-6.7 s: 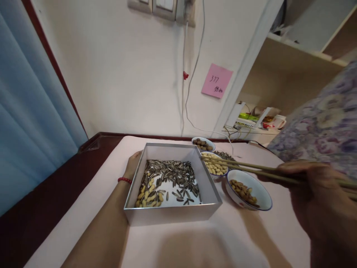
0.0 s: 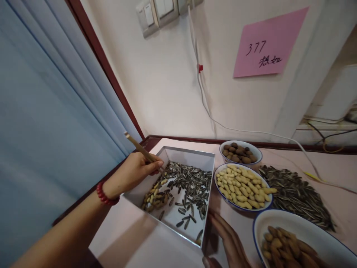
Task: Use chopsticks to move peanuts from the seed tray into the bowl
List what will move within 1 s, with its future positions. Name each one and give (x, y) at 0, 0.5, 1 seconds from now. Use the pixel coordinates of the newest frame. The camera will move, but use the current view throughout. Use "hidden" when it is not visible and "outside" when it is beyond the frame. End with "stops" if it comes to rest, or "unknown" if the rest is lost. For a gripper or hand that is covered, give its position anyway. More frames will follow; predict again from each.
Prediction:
pair of wooden chopsticks: (146, 154) (153, 164) (147, 159)

